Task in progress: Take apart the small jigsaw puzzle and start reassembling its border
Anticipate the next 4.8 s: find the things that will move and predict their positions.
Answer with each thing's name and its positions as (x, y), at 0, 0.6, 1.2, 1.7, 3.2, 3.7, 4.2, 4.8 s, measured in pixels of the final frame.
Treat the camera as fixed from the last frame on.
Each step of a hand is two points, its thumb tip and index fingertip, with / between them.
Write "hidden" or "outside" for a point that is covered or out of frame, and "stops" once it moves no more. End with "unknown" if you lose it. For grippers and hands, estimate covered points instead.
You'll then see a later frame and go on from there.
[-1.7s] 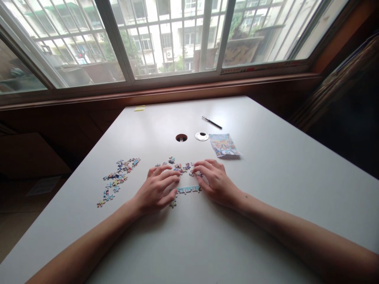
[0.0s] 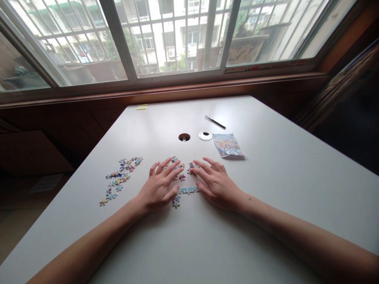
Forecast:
left hand: (176, 186)/(185, 172) (180, 186)/(184, 169) (178, 186)/(184, 169) (155, 159)/(156, 157) (156, 170)/(159, 173) (159, 171)/(165, 171) (157, 170)/(162, 171) (160, 172)/(165, 172)
right hand: (200, 181)/(191, 173) (199, 181)/(192, 172) (223, 160)/(221, 156) (227, 156)/(227, 154) (220, 160)/(222, 159) stops

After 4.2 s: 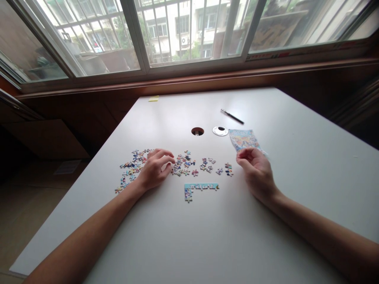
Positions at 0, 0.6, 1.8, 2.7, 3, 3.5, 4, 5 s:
left hand: (169, 163)/(174, 165) (173, 165)/(177, 166) (172, 165)/(177, 166) (171, 165)/(176, 165) (170, 164)/(175, 165) (170, 164)/(175, 166) (170, 165)/(175, 166) (183, 168)/(186, 169)

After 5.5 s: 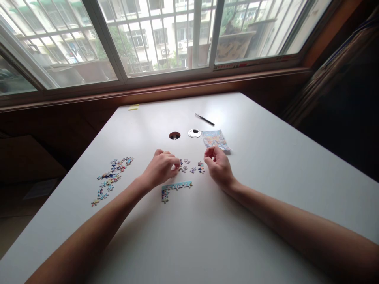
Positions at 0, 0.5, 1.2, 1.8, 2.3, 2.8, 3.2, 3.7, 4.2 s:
small multicolored jigsaw piece: (179, 168) (160, 195) (153, 190) (142, 176) stops
small multicolored jigsaw piece: hidden (153, 176) (153, 176) (153, 176) (158, 181) (156, 192) (163, 205) stops
left hand: (178, 167)/(178, 170) (157, 196)/(160, 199) (151, 191)/(153, 193) (141, 178)/(144, 179) (156, 186)/(158, 188) (152, 194)/(157, 194) (160, 207)/(164, 205) (162, 209)/(166, 208) (159, 207)/(162, 208)
right hand: (206, 158)/(206, 156) (205, 158)/(206, 157) (204, 158)/(206, 157) (204, 158)/(206, 156) (204, 158)/(205, 157) (203, 160)/(204, 159) (190, 185)/(183, 180) (185, 213)/(167, 199) (185, 214)/(169, 202)

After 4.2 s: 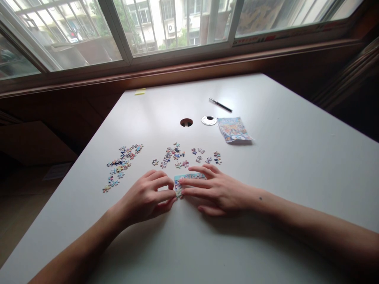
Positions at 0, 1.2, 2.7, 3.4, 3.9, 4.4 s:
left hand: (173, 198)/(177, 199) (174, 196)/(177, 195) (176, 195)/(178, 189) (175, 194)/(178, 189) (175, 193)/(179, 188) (154, 166)/(154, 165)
right hand: (201, 207)/(183, 193) (203, 206)/(184, 196) (200, 187)/(190, 179) stops

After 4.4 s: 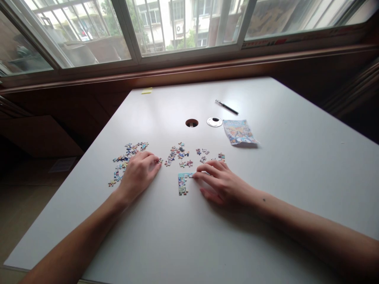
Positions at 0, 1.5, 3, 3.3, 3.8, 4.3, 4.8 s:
small multicolored jigsaw piece: (160, 161) (183, 199) stops
left hand: (159, 164)/(160, 162) (180, 199)/(183, 200) (180, 199)/(184, 199) (180, 200)/(185, 185) (181, 198)/(186, 187) (182, 197)/(185, 187) (178, 193)/(183, 182)
right hand: (204, 188)/(194, 179) (204, 194)/(191, 186) (204, 196)/(191, 185) (215, 172)/(210, 172) (219, 188)/(205, 179) (219, 188)/(205, 177) (226, 180)/(225, 179)

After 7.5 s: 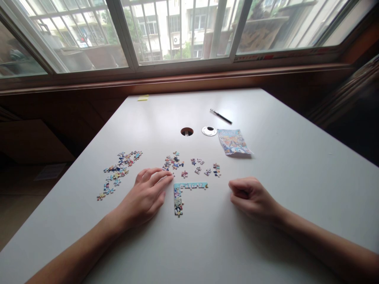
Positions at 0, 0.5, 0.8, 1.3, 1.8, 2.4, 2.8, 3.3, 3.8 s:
small dark patterned jigsaw piece: hidden hidden hidden hidden hidden (172, 158) (173, 157) (185, 200) (184, 210)
left hand: (161, 191)/(174, 179) (161, 191)/(174, 181) (161, 192)/(172, 183) (161, 192)/(175, 180) (162, 191)/(175, 180) (175, 157)/(174, 162) (176, 156)/(174, 158) (179, 208)/(182, 202) (182, 219)/(181, 211)
right hand: (237, 197)/(250, 196) (237, 198)/(250, 196) (237, 197)/(250, 195) (237, 198)/(250, 196) (236, 198)/(249, 195) (238, 199)/(249, 197) (237, 198)/(249, 197) (219, 205)/(226, 210) (193, 210)/(190, 212)

